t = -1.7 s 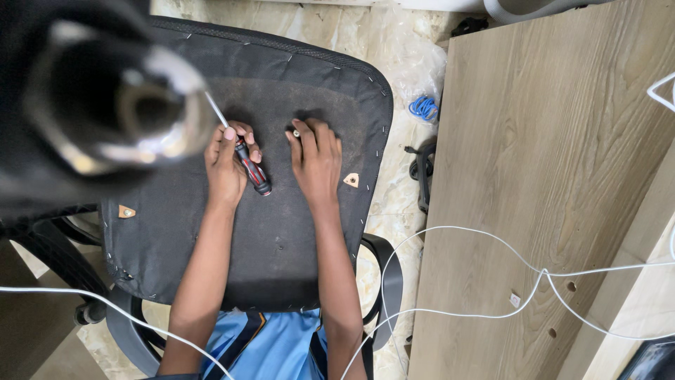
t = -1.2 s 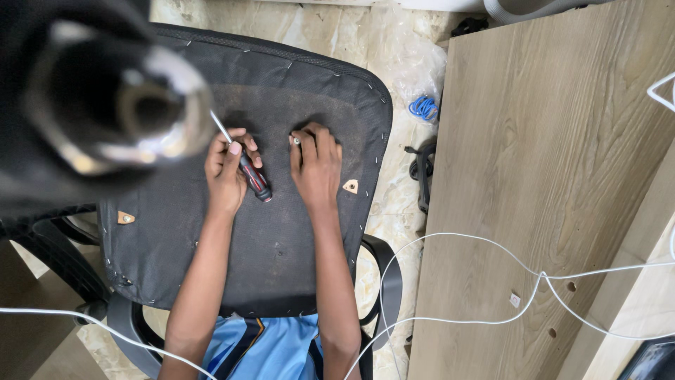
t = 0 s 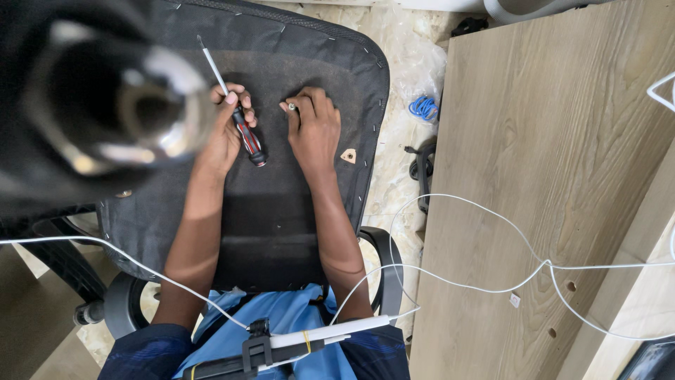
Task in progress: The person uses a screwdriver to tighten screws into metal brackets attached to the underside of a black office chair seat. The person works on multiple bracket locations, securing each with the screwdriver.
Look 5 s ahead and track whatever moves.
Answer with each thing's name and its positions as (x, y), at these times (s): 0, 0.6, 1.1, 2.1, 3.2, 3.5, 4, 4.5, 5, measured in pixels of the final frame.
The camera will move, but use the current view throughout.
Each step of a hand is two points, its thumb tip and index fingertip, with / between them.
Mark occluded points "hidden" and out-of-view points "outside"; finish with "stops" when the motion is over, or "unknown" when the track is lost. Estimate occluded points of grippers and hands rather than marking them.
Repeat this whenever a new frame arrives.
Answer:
red and black screwdriver: (234, 108) (233, 109) (237, 111) (238, 111) (230, 109) (227, 111) (213, 129) (261, 148) (360, 143)
left hand: (233, 95)/(239, 91) (232, 97)/(238, 93) (235, 100)/(242, 96) (237, 99)/(243, 95) (228, 98)/(232, 93) (227, 98)/(230, 93) (182, 108)/(201, 93) (240, 121)/(255, 125) (277, 127)/(269, 115)
right hand: (284, 102)/(290, 102) (283, 115)/(293, 101) (288, 110)/(300, 109) (286, 114)/(297, 102) (279, 107)/(287, 100) (284, 108)/(291, 100) (265, 158)/(277, 154) (251, 171)/(275, 161) (378, 167)/(427, 170)

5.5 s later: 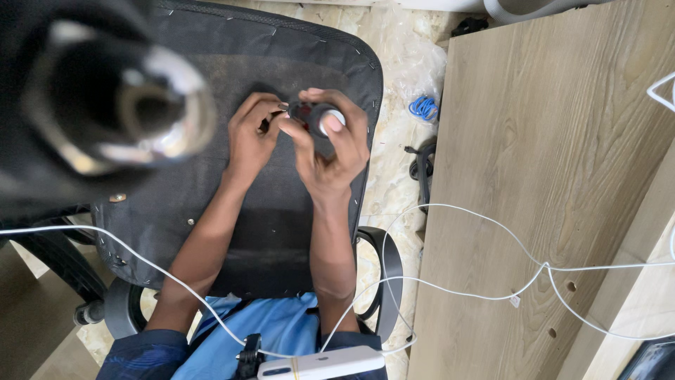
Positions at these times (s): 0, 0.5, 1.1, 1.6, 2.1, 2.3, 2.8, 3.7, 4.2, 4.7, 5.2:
red and black screwdriver: (316, 117) (298, 108) (282, 114) (282, 115) (280, 105) (276, 106) (254, 108) (250, 103) (242, 101) (263, 102) (257, 110)
left hand: (284, 113)/(281, 106) (277, 111)/(280, 101) (284, 108)/(277, 99) (284, 107)/(277, 99) (283, 105)/(278, 96) (282, 104)/(276, 99) (280, 114)/(277, 103) (264, 114)/(259, 98) (266, 113)/(258, 106) (273, 111)/(269, 99) (282, 118)/(278, 102)
right hand: (280, 119)/(328, 115) (262, 106)/(300, 98) (252, 117)/(278, 107) (252, 115)/(279, 103) (250, 109)/(276, 94) (248, 113)/(271, 99) (245, 116)/(236, 101) (244, 128)/(228, 115) (239, 121)/(221, 93) (252, 123)/(258, 100) (257, 127)/(233, 105)

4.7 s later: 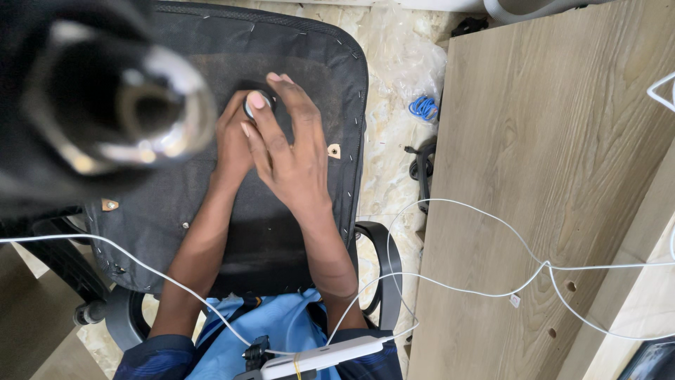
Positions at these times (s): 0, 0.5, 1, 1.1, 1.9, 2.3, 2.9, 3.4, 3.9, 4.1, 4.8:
red and black screwdriver: (260, 104) (254, 112) (306, 93) (312, 94) (278, 108) (284, 97) (277, 128) (297, 130) (296, 98) (298, 103) (276, 115)
left hand: (272, 113)/(267, 100) (280, 120)/(277, 103) (286, 122)/(284, 93) (288, 123)/(284, 94) (290, 123)/(283, 99) (264, 105)/(261, 88) (276, 112)/(272, 90) (278, 118)/(277, 96) (230, 83)/(230, 70) (230, 83)/(229, 70) (238, 88)/(234, 75)
right hand: (250, 125)/(255, 103) (255, 129)/(230, 108) (299, 102)/(318, 79) (302, 102)/(324, 79) (265, 119)/(270, 96) (272, 119)/(281, 92) (272, 133)/(270, 135) (287, 138)/(300, 143) (294, 117)/(296, 90) (287, 112)/(294, 90) (270, 126)/(271, 109)

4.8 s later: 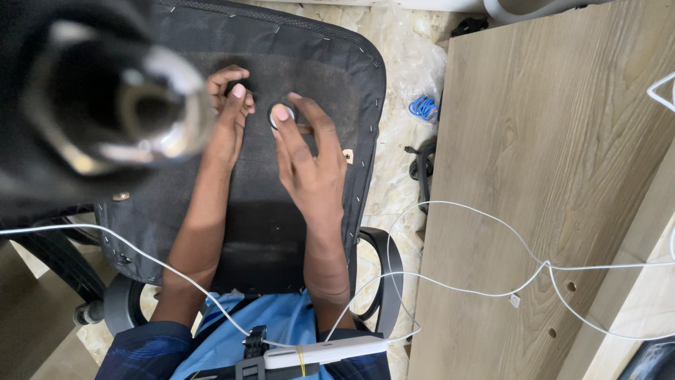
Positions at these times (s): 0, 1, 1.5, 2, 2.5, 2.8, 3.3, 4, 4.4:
red and black screwdriver: (282, 115) (282, 119) (279, 118) (282, 117) (273, 115) (282, 116) (290, 114) (365, 169) (332, 147)
left hand: (242, 88)/(238, 76) (247, 93)/(243, 81) (248, 94)/(244, 82) (248, 93)/(246, 83) (249, 95)/(246, 87) (257, 97)/(255, 88) (284, 117)/(287, 101) (298, 112)/(292, 103) (292, 123)/(297, 101)
right hand: (275, 126)/(278, 109) (280, 129)/(276, 115) (274, 125)/(270, 114) (279, 129)/(281, 115) (276, 120)/(267, 103) (281, 122)/(281, 105) (281, 126)/(290, 111) (393, 147)/(426, 127) (348, 117)/(367, 97)

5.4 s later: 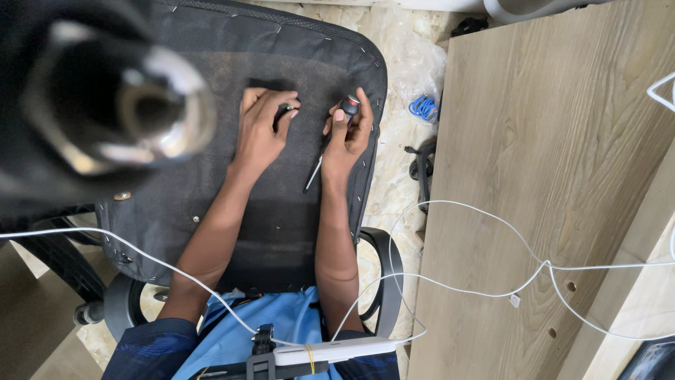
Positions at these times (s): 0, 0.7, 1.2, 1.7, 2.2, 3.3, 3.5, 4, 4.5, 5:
left hand: (295, 111)/(296, 91) (292, 111)/(291, 90) (289, 119)/(304, 106) (289, 121)/(297, 97) (288, 121)/(294, 96) (296, 110)/(291, 102) (295, 120)/(293, 108) (298, 112)/(299, 106) stops

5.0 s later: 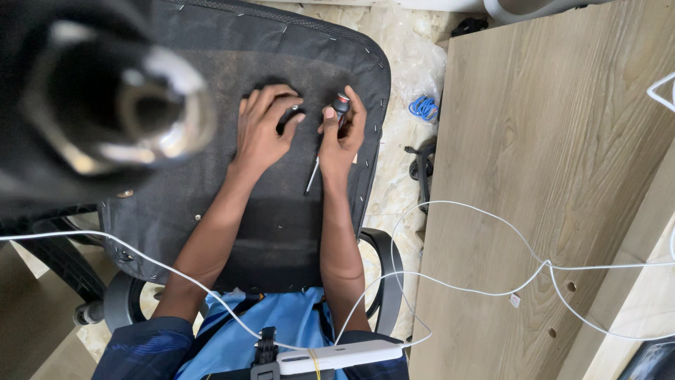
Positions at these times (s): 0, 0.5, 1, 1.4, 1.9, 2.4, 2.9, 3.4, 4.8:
red and black screwdriver: (324, 144) (323, 145) (320, 146) (321, 145) (323, 144) (322, 151) (326, 164) (328, 200) (322, 178)
small silver screw: (294, 107) (295, 106) (295, 106) (297, 106) (295, 107) (297, 113) (299, 123) (308, 158) (315, 116)
black office chair seat: (246, 146) (246, 146) (246, 146) (246, 146) (246, 146) (245, 151) (247, 157) (255, 177) (258, 152)
left hand: (297, 117)/(298, 102) (297, 113)/(297, 101) (299, 116)/(300, 104) (294, 110)/(295, 102) (300, 108)/(294, 101) (292, 121)/(298, 110) (297, 128)/(297, 118) (306, 165)/(310, 144) (316, 119)/(309, 115)
right hand: (329, 109)/(348, 89) (325, 112)/(343, 91) (320, 111)/(341, 90) (323, 111)/(343, 89) (325, 110)/(344, 89) (323, 119)/(344, 97) (329, 136)/(349, 116) (328, 179)/(348, 161) (318, 149)/(338, 129)

